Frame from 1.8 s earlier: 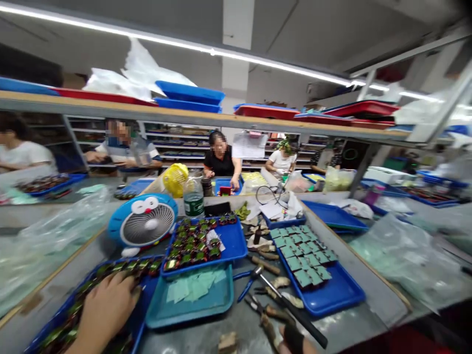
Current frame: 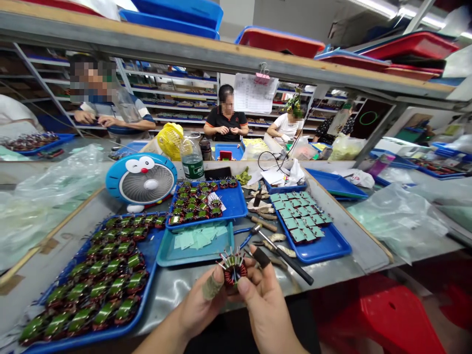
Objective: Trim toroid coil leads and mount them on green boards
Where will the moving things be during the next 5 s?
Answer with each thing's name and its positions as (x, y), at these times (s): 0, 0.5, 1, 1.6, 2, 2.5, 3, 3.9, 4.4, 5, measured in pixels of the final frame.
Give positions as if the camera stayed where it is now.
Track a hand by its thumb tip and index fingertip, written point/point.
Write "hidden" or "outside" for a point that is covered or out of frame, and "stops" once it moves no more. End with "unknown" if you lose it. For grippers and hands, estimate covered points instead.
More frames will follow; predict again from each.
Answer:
green toroid coil with copper windings: (234, 269) (231, 286) (231, 299) (230, 302) (229, 305) (234, 322) (233, 311) (223, 284) (208, 283) (205, 292)
left hand: (221, 269)/(249, 271) (234, 302)/(241, 273) (250, 329)/(239, 293) (243, 312)/(238, 294) (241, 320)/(236, 297) (247, 334)/(244, 317) (240, 324)/(241, 302) (219, 280)/(231, 282) (193, 263)/(227, 285) (192, 268)/(226, 296)
right hand: (242, 279)/(253, 246) (253, 275)/(244, 264) (241, 279)/(240, 283) (246, 289)/(242, 268) (244, 301)/(240, 300) (248, 300)/(241, 298) (246, 309)/(242, 285) (260, 281)/(253, 275) (255, 300)/(249, 295) (257, 311)/(253, 305)

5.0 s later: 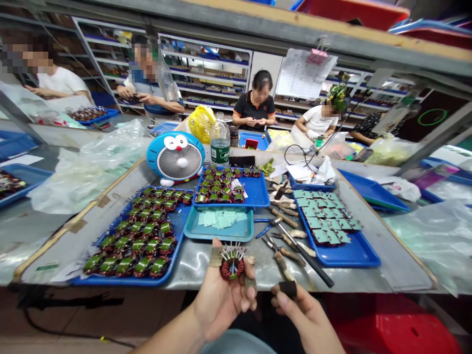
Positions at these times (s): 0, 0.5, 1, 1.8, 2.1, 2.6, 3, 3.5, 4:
green toroid coil with copper windings: (232, 265) (234, 269) (236, 243) (242, 250) (239, 251) (236, 249) (233, 253) (229, 259) (229, 253)
left hand: (220, 241)/(252, 273) (222, 248)/(255, 276) (230, 245)/(240, 235) (239, 252)/(248, 241) (238, 253)/(244, 245) (237, 253)/(240, 251) (232, 255)/(241, 261) (231, 267)/(238, 269) (233, 258)/(236, 254)
right hand: (279, 294)/(273, 288) (232, 280)/(239, 249) (235, 252)/(240, 230) (242, 271)/(249, 246) (240, 271)/(244, 244) (237, 269)/(245, 233) (249, 247)/(243, 243) (242, 249)/(255, 263) (247, 236)/(248, 249)

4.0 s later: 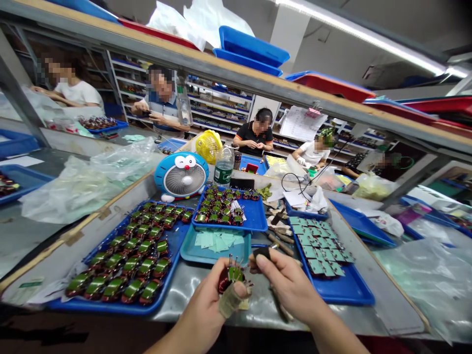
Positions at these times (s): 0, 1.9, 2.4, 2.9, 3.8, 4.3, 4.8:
green toroid coil with copper windings: (233, 278) (237, 220) stops
green toroid coil with copper windings: hidden hidden (167, 223) (168, 233) (223, 253) (228, 266) (226, 265)
right hand: (255, 260)/(254, 275) (225, 206)/(227, 203) (164, 230)/(163, 223) (169, 231)/(173, 232) (254, 255)/(248, 250) (243, 253)/(242, 264) (241, 248)/(239, 261)

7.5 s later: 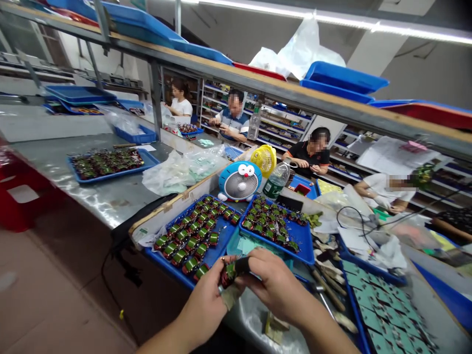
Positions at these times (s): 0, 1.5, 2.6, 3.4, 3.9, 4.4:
green toroid coil with copper windings: (229, 272) (256, 298) (258, 328) (256, 342) outside (257, 331)
left hand: (244, 285)/(238, 260) (277, 321)/(266, 309) (258, 345)/(265, 321) outside/(262, 338) outside outside/(270, 322)
right hand: (241, 274)/(242, 276) (275, 288)/(273, 303) outside/(261, 299) (278, 349)/(274, 341) outside outside/(277, 346)

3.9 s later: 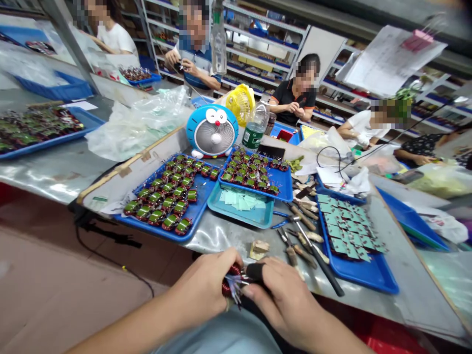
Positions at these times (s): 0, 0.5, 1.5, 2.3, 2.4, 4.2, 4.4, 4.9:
green toroid coil with copper windings: (233, 281) (231, 261) (239, 264) (246, 275) (243, 271) (240, 222) (245, 231) (262, 242)
dark metal hand tool: hidden hidden hidden hidden hidden (341, 219) (285, 271) (287, 284)
left hand: (226, 295)/(239, 277) (232, 278)/(243, 252) (251, 297)/(253, 259) (262, 303)/(257, 277) (260, 296)/(255, 270) (244, 218)/(242, 217) (260, 239)/(256, 229) (259, 237)/(263, 235)
right hand: (250, 287)/(255, 296) (247, 283)/(248, 268) (268, 275)/(261, 270) (268, 279)/(268, 291) (270, 272)/(264, 274) (352, 211)/(335, 205) (289, 267)/(273, 264) (284, 281)/(273, 295)

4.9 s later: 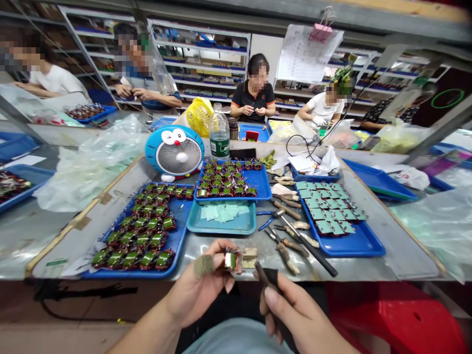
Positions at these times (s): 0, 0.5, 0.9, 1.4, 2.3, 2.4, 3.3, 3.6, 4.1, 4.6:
green toroid coil with copper windings: (232, 261) (229, 284) (227, 296) (231, 305) (232, 302) (233, 286) (236, 295) (241, 341) (238, 315) (239, 317)
dark metal hand tool: (270, 293) (264, 303) (269, 314) (275, 325) (273, 323) (271, 320) (268, 324) outside (268, 344) (265, 342)
left hand: (226, 258)/(235, 251) (237, 265)/(239, 275) (241, 325)/(241, 295) (244, 319)/(261, 309) (235, 317)/(257, 294) (237, 321)/(256, 276) (243, 327)/(254, 299) outside/(254, 349) (245, 349)/(248, 323) (246, 343)/(249, 317)
right hand: (264, 291)/(261, 308) (262, 312)/(260, 317) (267, 321)/(266, 341) (278, 333)/(265, 338) (283, 328)/(268, 353) (280, 326)/(270, 351) outside/(251, 342) outside outside outside

